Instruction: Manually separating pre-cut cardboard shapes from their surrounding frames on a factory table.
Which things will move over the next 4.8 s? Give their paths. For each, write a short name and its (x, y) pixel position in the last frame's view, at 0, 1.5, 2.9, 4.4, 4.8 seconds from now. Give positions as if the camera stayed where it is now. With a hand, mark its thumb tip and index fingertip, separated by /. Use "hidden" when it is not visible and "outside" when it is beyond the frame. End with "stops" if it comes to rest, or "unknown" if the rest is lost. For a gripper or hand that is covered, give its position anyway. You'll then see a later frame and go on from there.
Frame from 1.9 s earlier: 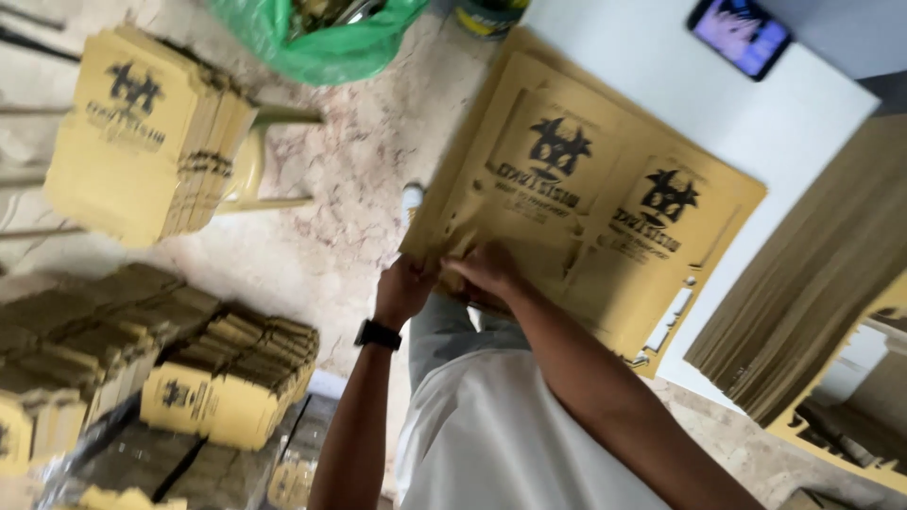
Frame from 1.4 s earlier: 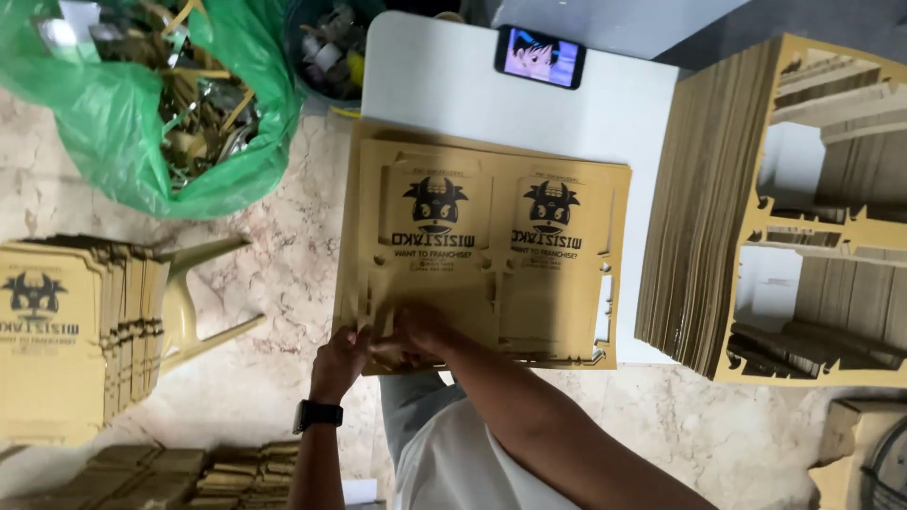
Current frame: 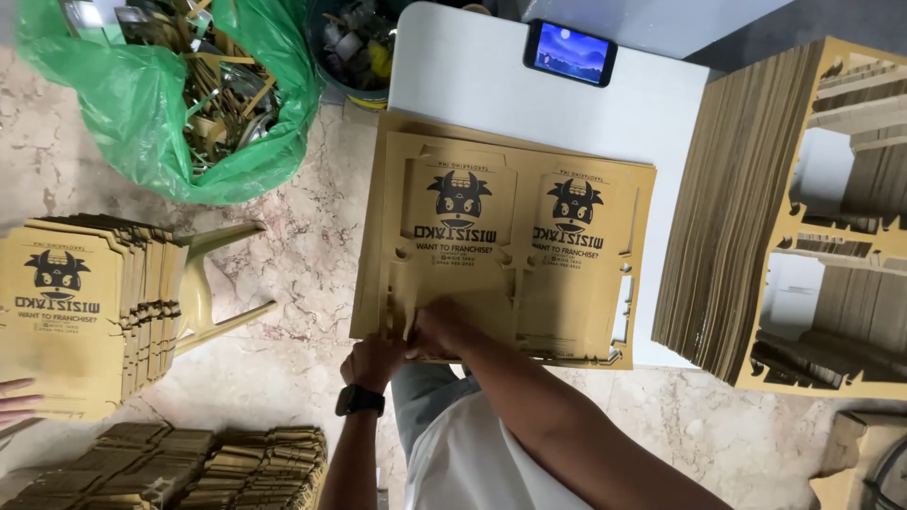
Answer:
brown die-cut cardboard frames (bunch): (513, 248) (504, 252) (538, 261) stops
printed cardboard cutouts (small stack): (451, 249) (445, 246) (509, 248) (479, 243) (476, 250)
left hand: (408, 330)/(392, 343) (415, 353)/(398, 369) (531, 353)/(540, 271) (484, 337)/(522, 271) (423, 280)/(416, 230)
right hand: (412, 347)/(423, 339) (409, 320)/(412, 327) (520, 346)/(504, 366) (521, 345)/(518, 362) (528, 344)/(522, 360)

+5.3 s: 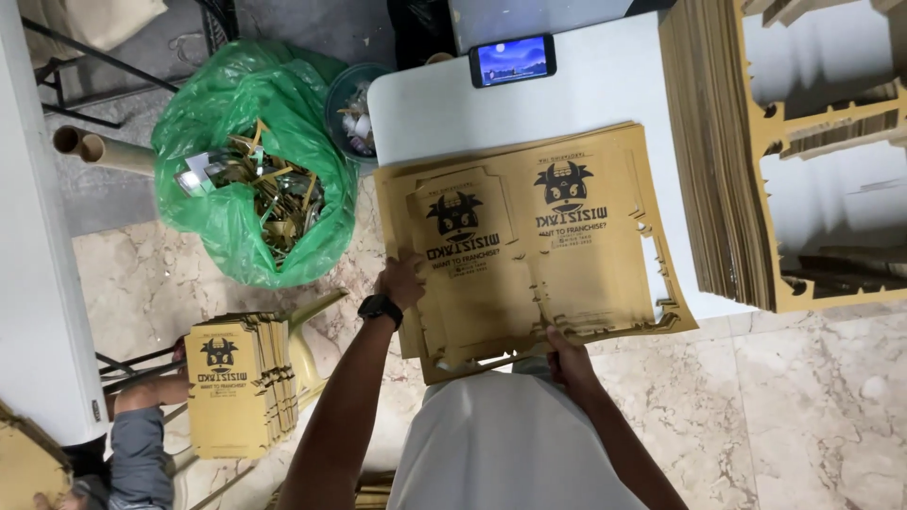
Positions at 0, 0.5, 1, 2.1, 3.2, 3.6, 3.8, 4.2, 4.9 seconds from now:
left hand: (422, 290)/(423, 261) (417, 282)/(421, 263) (418, 285)/(423, 257) (423, 271)/(436, 232) (447, 287)/(459, 238) stops
right hand: (547, 328)/(547, 350) (566, 363)/(581, 389) (641, 273)/(645, 262) (649, 235)/(628, 203) (641, 233)/(630, 207) (645, 236)/(637, 210) (645, 233)/(636, 207) (638, 236)/(627, 208) (644, 234)/(635, 205)

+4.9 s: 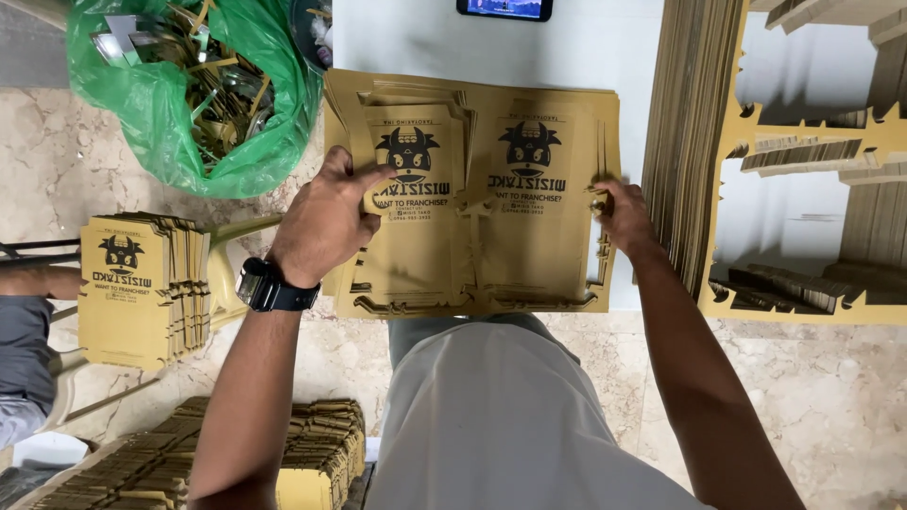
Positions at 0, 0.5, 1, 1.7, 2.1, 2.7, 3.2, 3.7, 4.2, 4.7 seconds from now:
brown die-cut cardboard frames (bunch): (472, 200) (472, 201) (471, 198) (472, 198) (478, 198) (471, 200) (490, 200) (475, 207) stops
left hand: (376, 224)/(397, 176) (378, 223)/(396, 175) (376, 224)/(395, 175) (374, 219)/(393, 172) (374, 213)/(393, 169) (386, 223)/(413, 170) (407, 248)/(460, 198) (371, 237)/(399, 184) (371, 242)/(397, 189) (341, 202)/(361, 153)
right hand: (598, 218)/(597, 186) (592, 218)/(586, 187) (595, 218)/(590, 188) (596, 224)/(591, 184) (626, 212)/(614, 176) (595, 218)/(587, 185) (599, 220)/(587, 191) (602, 217)/(589, 190) (611, 227)/(601, 197) (660, 214)/(639, 160)

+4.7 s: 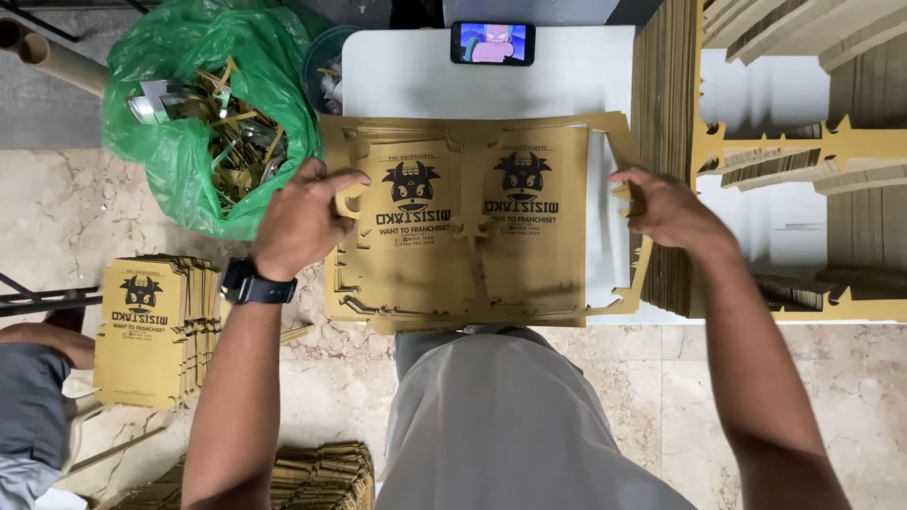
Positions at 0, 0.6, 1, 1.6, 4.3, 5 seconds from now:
brown die-cut cardboard frames (bunch): (473, 224) (476, 228) (453, 270) (437, 292) (818, 136) (810, 148)
left hand: (349, 224)/(366, 179) (278, 262)/(304, 201) (281, 298)/(307, 238) (224, 333)/(263, 264) unknown
right hand: (639, 223)/(616, 177) (690, 268)/(677, 214) (651, 288)/(638, 246) (640, 298)/(627, 259) (829, 302)/(833, 299) (796, 313)/(822, 300)

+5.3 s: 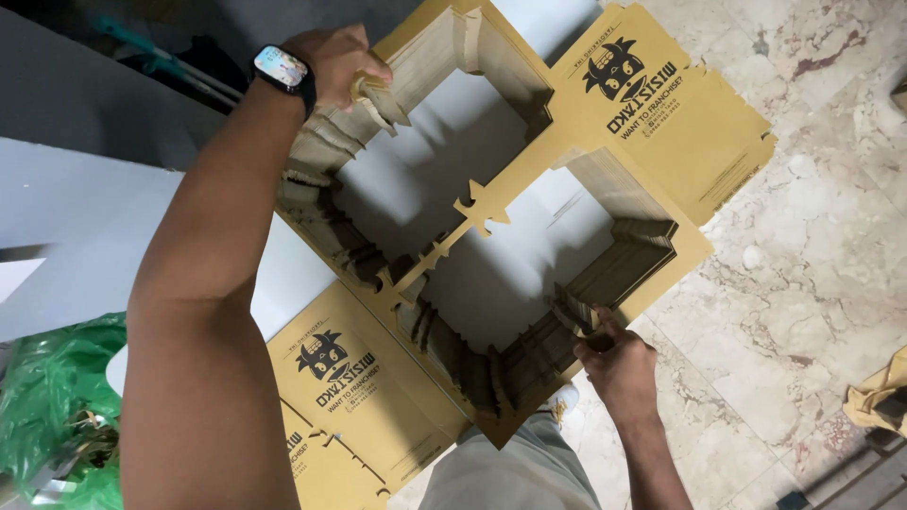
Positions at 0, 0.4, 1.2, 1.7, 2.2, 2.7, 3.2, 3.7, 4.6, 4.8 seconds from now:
left hand: (344, 103)/(388, 75) (353, 100)/(392, 80) (374, 248)/(375, 228) (430, 411)/(404, 394) (538, 440)/(496, 397) (473, 413)/(459, 411) (473, 419)/(466, 428) (537, 432)/(485, 400) (501, 422)/(506, 405) (497, 425)/(501, 394)
right hand: (581, 346)/(596, 307) (574, 346)/(598, 303) (609, 338)/(665, 294) (667, 246)/(696, 194) (685, 231)/(671, 212) (675, 233)/(659, 216) (672, 238)/(656, 216) (673, 237)/(656, 219) (667, 243)/(668, 226) (681, 284)/(660, 217)

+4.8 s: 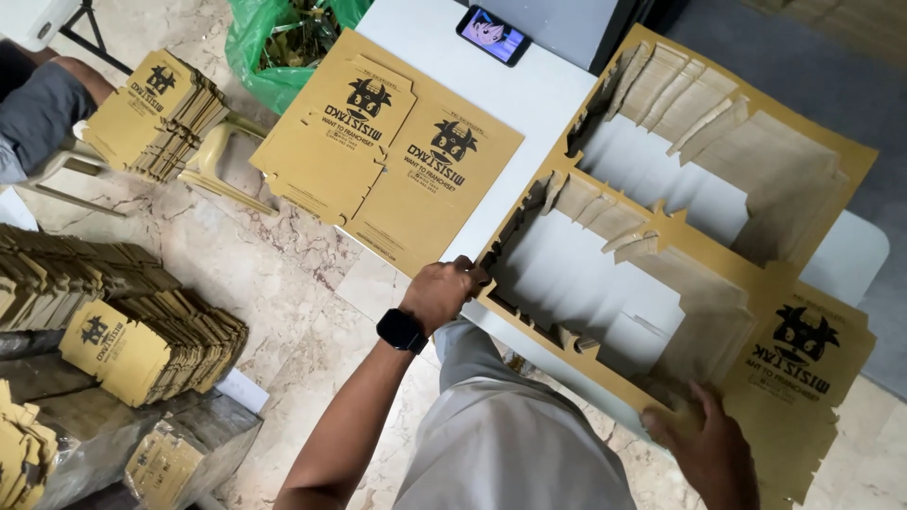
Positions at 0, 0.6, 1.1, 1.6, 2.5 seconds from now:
printed cardboard cutouts (small stack): (340, 137) (340, 137) (340, 137) (340, 137) (361, 150)
left hand: (454, 285)/(479, 285) (457, 285)/(487, 280) outside/(519, 431) outside/(461, 457) (301, 180)/(277, 159)
right hand: (645, 412)/(693, 386) (665, 435)/(694, 398) (715, 392)/(780, 353) (621, 359)/(651, 322) (377, 249)/(387, 234)

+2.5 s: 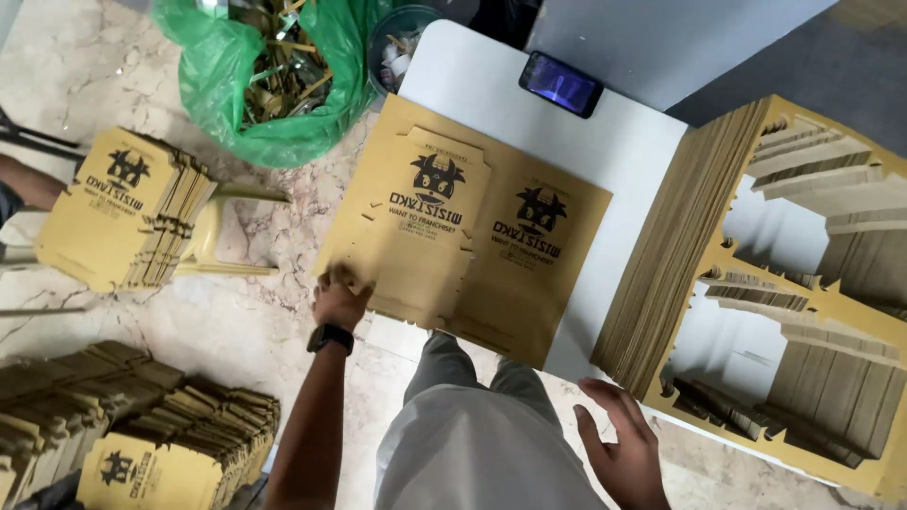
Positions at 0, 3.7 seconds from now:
left hand: (373, 284)/(332, 262) (428, 325)/(426, 314)
right hand: (582, 412)/(580, 387) (645, 438)/(641, 443)

